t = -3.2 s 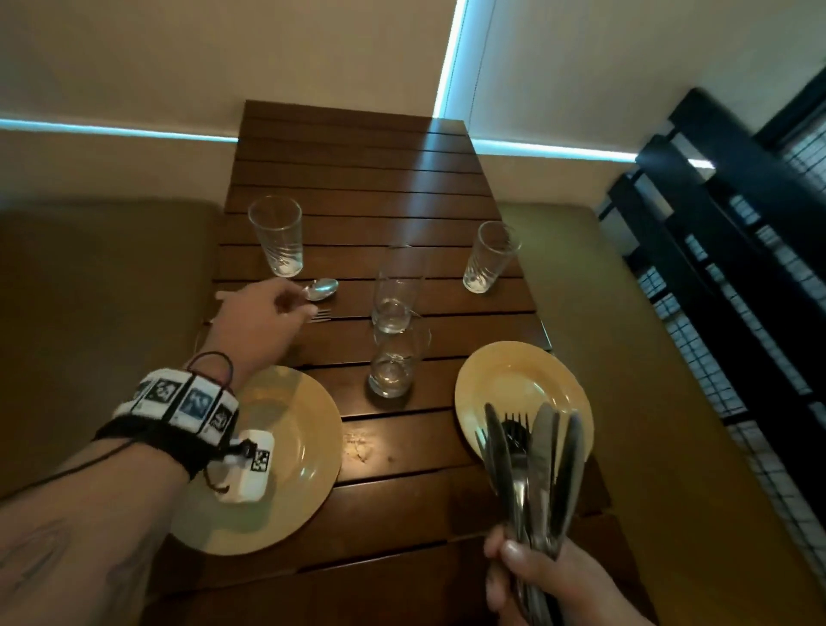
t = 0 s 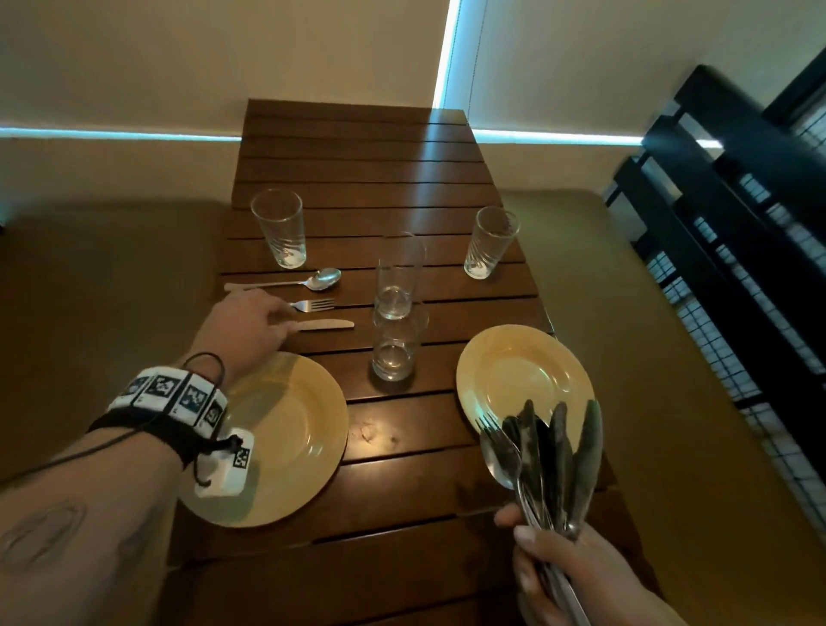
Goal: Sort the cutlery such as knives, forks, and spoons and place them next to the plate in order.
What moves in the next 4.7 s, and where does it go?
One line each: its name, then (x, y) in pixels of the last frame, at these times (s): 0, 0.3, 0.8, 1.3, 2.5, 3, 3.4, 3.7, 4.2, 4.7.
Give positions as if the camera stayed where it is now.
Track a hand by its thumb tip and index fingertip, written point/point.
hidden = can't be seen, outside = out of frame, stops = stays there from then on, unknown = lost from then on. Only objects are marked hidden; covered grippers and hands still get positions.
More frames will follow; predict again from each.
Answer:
bundle of silver cutlery: hidden (561, 549) outside outside outside outside outside outside outside outside
silver spoon: hidden hidden outside outside (282, 546) (277, 583) stops
silver fork: hidden hidden hidden outside outside outside outside outside (274, 619) (277, 594)

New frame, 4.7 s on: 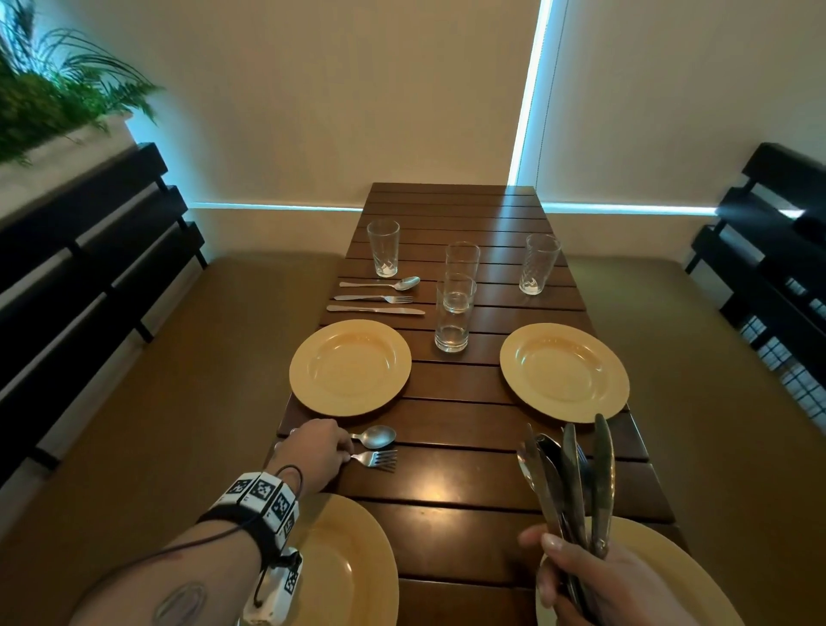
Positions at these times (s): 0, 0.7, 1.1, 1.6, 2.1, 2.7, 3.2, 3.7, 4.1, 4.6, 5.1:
bundle of silver cutlery: (573, 514) (578, 531) (568, 542) (607, 537) (596, 531) (603, 530) (604, 532) (661, 596) outside outside outside
silver table knife: hidden hidden (502, 501) (352, 433) (338, 478) stops
silver spoon: hidden hidden hidden hidden hidden hidden hidden hidden (698, 625) (672, 530) (567, 483)
left hand: (346, 453)/(350, 456) (547, 497)/(546, 522) (504, 500)/(523, 514) (340, 440)/(345, 434) (329, 476)/(336, 471) (332, 473)/(339, 465) (338, 469)/(339, 459) (584, 485)/(593, 494) (647, 533)/(649, 540) (620, 451)/(630, 450) (505, 483)/(520, 473)
right hand: (548, 578)/(513, 561) (532, 547)/(521, 528) (538, 553)/(517, 560) (565, 548)/(537, 549) (559, 543)/(531, 545) (564, 546)/(534, 548) (564, 549)/(536, 551) outside outside outside outside

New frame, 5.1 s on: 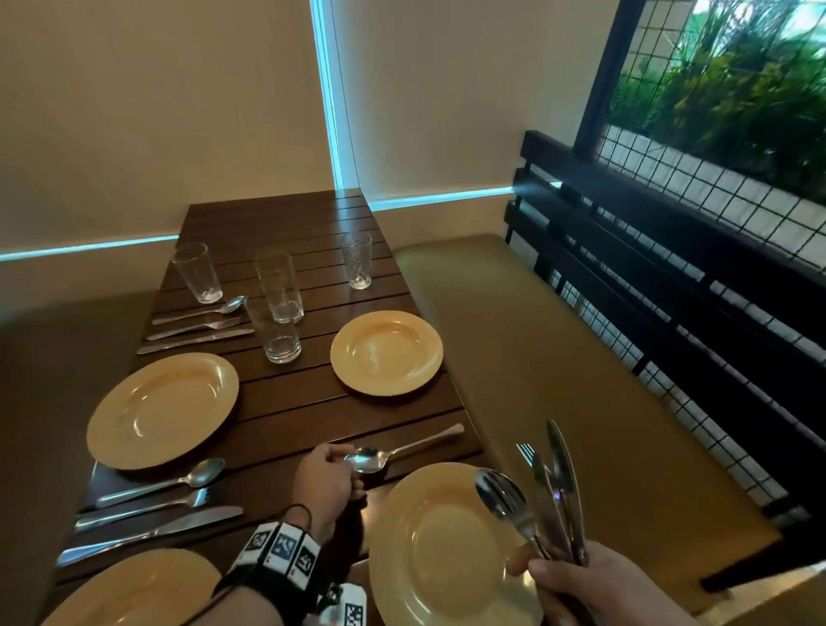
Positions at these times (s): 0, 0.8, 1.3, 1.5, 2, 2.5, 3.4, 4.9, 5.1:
bundle of silver cutlery: (542, 523) (549, 519) (548, 534) (556, 546) (578, 519) (576, 509) (563, 506) (523, 574) (545, 555)
silver fork: hidden (539, 538) (526, 561) (520, 572) (465, 464) (408, 429) (416, 431) hidden (411, 434)
silver table knife: hidden hidden hidden hidden hidden hidden hidden (490, 535) (422, 422)
silver spoon: hidden hidden hidden hidden hidden (553, 519) (540, 512) (502, 593) (531, 572)
silver fork: hidden hidden hidden hidden hidden hidden hidden (525, 574) (549, 563)
left hand: (340, 471)/(352, 457) (357, 458)/(356, 464) (510, 573)/(535, 575) (504, 558)/(516, 563) (449, 467)/(461, 460) (402, 424)/(404, 428) (427, 419)/(416, 419) (474, 509)/(491, 509) (395, 409)/(410, 410)
right hand: (527, 585)/(506, 579) (533, 579)/(512, 580) (516, 606)/(522, 613) (517, 614)/(497, 611) (550, 597)/(516, 571) (559, 580)/(526, 558) (536, 558)/(513, 547) outside (535, 624)/(520, 621)

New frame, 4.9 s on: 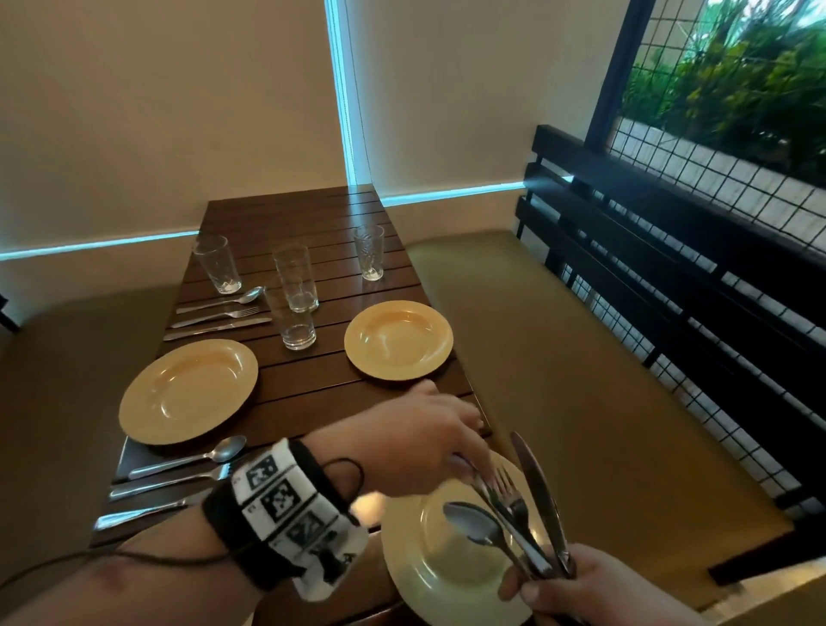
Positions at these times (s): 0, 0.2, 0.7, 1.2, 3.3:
bundle of silver cutlery: (527, 536) (549, 520) (545, 499) (556, 504) hidden
silver table knife: (497, 503) (432, 391) (408, 388) (413, 391) (390, 308)
silver spoon: (507, 552) (535, 536) (533, 512) (543, 520) hidden
silver fork: (529, 536) (552, 528) (550, 506) (560, 513) hidden
left hand: (481, 473)/(498, 475) (407, 384)/(422, 385) (407, 399)/(399, 401) (400, 401)/(393, 405) unknown
right hand: (517, 590)/(502, 589) (538, 580)/(524, 581) (541, 555)/(523, 557) (545, 551)/(533, 550) unknown

